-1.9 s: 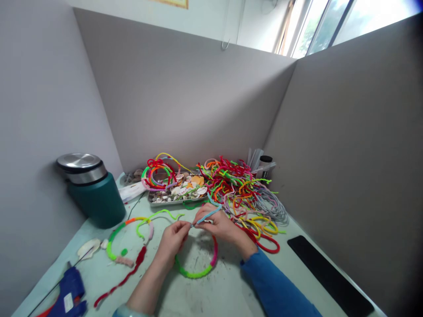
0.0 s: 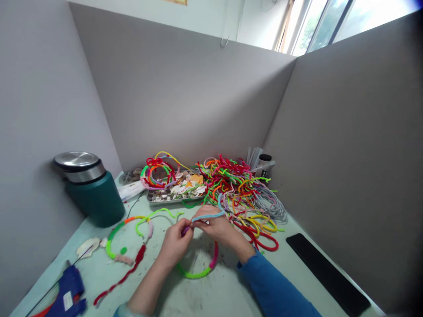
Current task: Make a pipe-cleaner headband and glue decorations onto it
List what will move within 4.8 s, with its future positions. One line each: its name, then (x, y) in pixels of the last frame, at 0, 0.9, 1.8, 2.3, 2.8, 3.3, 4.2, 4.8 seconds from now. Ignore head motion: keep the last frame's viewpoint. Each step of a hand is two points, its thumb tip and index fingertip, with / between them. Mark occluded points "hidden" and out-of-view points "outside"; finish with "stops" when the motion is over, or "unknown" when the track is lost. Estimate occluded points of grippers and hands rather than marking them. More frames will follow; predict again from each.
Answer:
light blue pipe cleaner: (213, 216) (211, 200) (217, 205) (199, 198) (199, 197) (192, 209) (206, 205) (210, 207)
left hand: (191, 229)/(193, 233) (199, 232)/(200, 230) (192, 221)/(192, 220) (192, 222)/(192, 222) (190, 221)/(190, 221) (190, 221)/(190, 222) (200, 232)/(200, 234) (199, 231)/(202, 230)
right hand: (192, 223)/(193, 226) (197, 221)/(200, 220) (204, 224)/(201, 223) (207, 218)/(207, 220) (200, 232)/(198, 226) (201, 226)/(205, 224) (199, 214)/(203, 218) (199, 220)/(200, 220)

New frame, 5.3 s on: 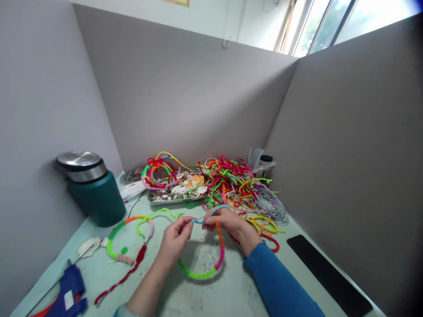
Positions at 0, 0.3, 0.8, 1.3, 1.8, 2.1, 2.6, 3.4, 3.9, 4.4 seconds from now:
light blue pipe cleaner: (218, 207) (220, 209) (221, 209) (184, 234) (198, 194) (197, 194) (197, 198) (185, 206) (208, 205) (211, 209)
left hand: (194, 222)/(196, 221) (193, 222)/(194, 223) (194, 223)/(195, 223) (191, 224)/(194, 224) (198, 229)/(200, 230) (200, 228)/(200, 233) (202, 231)/(200, 241) (201, 233)/(204, 232) (192, 221)/(192, 223) (194, 222)/(195, 225)
right hand: (206, 222)/(205, 223) (205, 224)/(202, 225) (207, 217)/(207, 220) (198, 225)/(198, 233) (202, 208)/(202, 216) (202, 210)/(203, 218) (202, 211)/(206, 215) (197, 225)/(202, 223) (207, 215)/(204, 219) (203, 222)/(201, 224)

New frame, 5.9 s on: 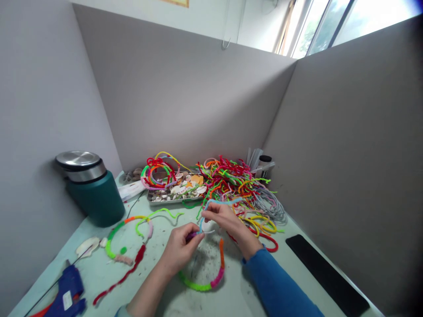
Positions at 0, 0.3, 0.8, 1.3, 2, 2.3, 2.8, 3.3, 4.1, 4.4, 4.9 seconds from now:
multicolored pipe-cleaner headband: (202, 288) (202, 280) (201, 274) (197, 275) (196, 280) (196, 280) (197, 277) (199, 288) (202, 276) (200, 265) (199, 274)
light blue pipe cleaner: (213, 203) (211, 203) (207, 201) (211, 199) (204, 209) (208, 208) (205, 203) (210, 205) (217, 211) (222, 215) (209, 204)
left hand: (204, 234)/(199, 239) (201, 231)/(200, 227) (198, 228)/(199, 229) (194, 224)/(194, 225) (192, 223)/(193, 227) (192, 223)/(192, 227) (194, 223)/(194, 225) (197, 231)/(199, 235) (200, 231)/(197, 236) (196, 227)/(195, 224) (195, 224)/(195, 225)
right hand: (203, 214)/(206, 219) (202, 216)/(206, 221) (201, 214)/(202, 217) (207, 205)/(208, 219) (202, 239)/(198, 228) (199, 234)/(197, 231) (198, 229)/(197, 226) (197, 222)/(200, 225) (199, 220)/(202, 220) (200, 222)/(202, 224) (205, 225)/(205, 224)

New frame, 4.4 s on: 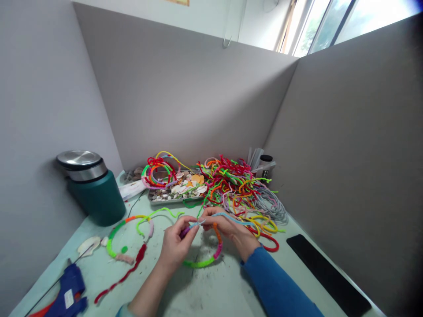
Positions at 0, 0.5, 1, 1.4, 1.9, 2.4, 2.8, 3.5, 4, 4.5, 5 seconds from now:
multicolored pipe-cleaner headband: (201, 264) (200, 273) (199, 278) (199, 278) (198, 279) (202, 287) (202, 284) (202, 278) (199, 280) (199, 281) (198, 277)
light blue pipe cleaner: (223, 215) (210, 204) (205, 203) (196, 202) (194, 202) (205, 205) (205, 206) (213, 203) (216, 204) (223, 216) (221, 212)
left hand: (197, 227)/(196, 223) (195, 223)/(196, 224) (195, 223)/(195, 225) (195, 224)/(196, 225) (196, 227)/(199, 228) (203, 233)/(203, 236) (202, 232)/(202, 229) (201, 230)/(202, 231) (195, 224)/(196, 225) stops
right hand: (201, 222)/(203, 224) (206, 224)/(206, 223) (205, 215)/(207, 223) (203, 220)/(207, 227) (195, 224)/(198, 229) (201, 213)/(204, 217) (201, 215)/(205, 219) (206, 208)/(205, 213) (205, 213)/(207, 219) (203, 217)/(203, 219) (205, 214)/(206, 218)

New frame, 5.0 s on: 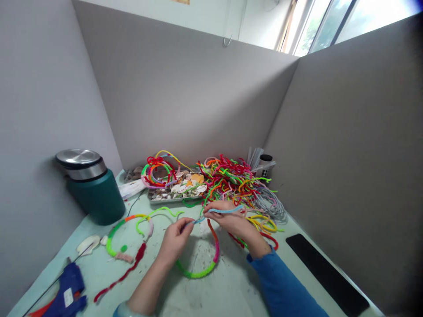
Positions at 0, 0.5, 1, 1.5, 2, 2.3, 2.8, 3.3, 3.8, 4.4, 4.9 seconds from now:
multicolored pipe-cleaner headband: (198, 276) (198, 277) (199, 278) (201, 283) (203, 284) (203, 282) (199, 271) (197, 275) (198, 285) (202, 286) (201, 279)
light blue pipe cleaner: (220, 211) (210, 208) (211, 197) (213, 195) (205, 204) (205, 205) (207, 199) (203, 209) (205, 201) (205, 206) (205, 208)
left hand: (194, 223)/(196, 224) (197, 224)/(200, 227) (197, 226)/(200, 227) (202, 229)/(201, 232) (203, 232)/(202, 233) (204, 233)/(206, 228) (194, 221)/(194, 221) (192, 221)/(193, 222) (199, 228)/(202, 231) (203, 230)/(203, 235) (200, 228)/(202, 228)
right hand: (204, 213)/(205, 217) (199, 215)/(198, 227) (205, 207)/(204, 215) (206, 203)/(204, 210) (200, 214)/(205, 222) (198, 219)/(205, 225) (203, 211)/(206, 218) (198, 225)/(200, 227) (197, 214)/(196, 223) (199, 214)/(204, 218) (200, 218)/(204, 221)

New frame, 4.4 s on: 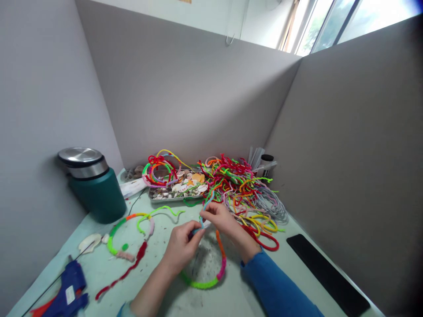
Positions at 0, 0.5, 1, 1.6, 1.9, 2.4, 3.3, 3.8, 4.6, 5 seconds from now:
multicolored pipe-cleaner headband: (203, 285) (202, 279) (200, 275) (198, 278) (200, 281) (200, 284) (200, 269) (197, 275) (203, 287) (202, 280)
left hand: (204, 230)/(204, 234) (202, 227)/(203, 227) (195, 221)/(196, 224) (197, 223)/(199, 227) (199, 226)/(201, 228) (203, 228)/(200, 236) (197, 222)/(198, 223) (196, 222)/(197, 225) (205, 231)/(202, 238) (203, 229)/(205, 226)

